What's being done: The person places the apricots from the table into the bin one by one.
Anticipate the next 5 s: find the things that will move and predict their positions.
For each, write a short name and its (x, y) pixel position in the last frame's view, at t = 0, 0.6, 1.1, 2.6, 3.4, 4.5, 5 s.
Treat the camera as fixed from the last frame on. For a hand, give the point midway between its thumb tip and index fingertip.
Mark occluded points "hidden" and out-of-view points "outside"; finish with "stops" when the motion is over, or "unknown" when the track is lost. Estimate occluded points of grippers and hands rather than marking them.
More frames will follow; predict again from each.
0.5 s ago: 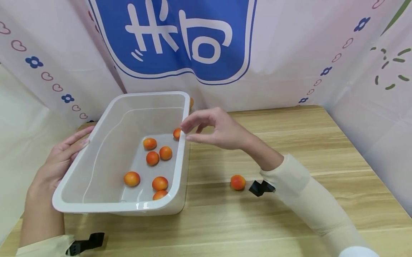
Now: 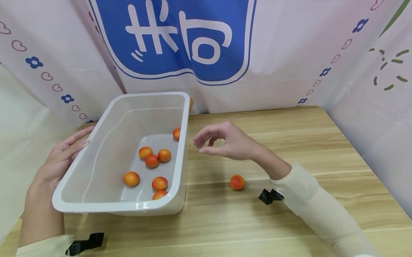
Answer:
orange-red apricot: (238, 183) (238, 183) (238, 183) (236, 182) (234, 177) (226, 162) (223, 156)
right hand: (192, 147) (204, 156) (214, 158) (228, 184) (225, 180) (217, 163) (214, 159)

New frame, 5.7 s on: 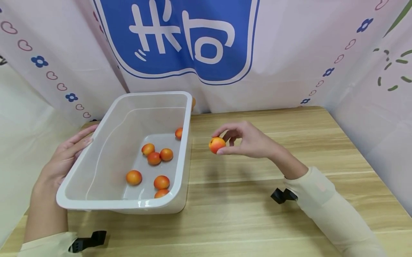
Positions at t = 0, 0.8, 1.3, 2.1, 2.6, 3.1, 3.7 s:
orange-red apricot: (218, 146) (206, 133) (192, 128) (170, 125) (160, 128) (157, 189) (157, 189)
right hand: (210, 147) (200, 134) (185, 128) (166, 123) (155, 127) (156, 130) unknown

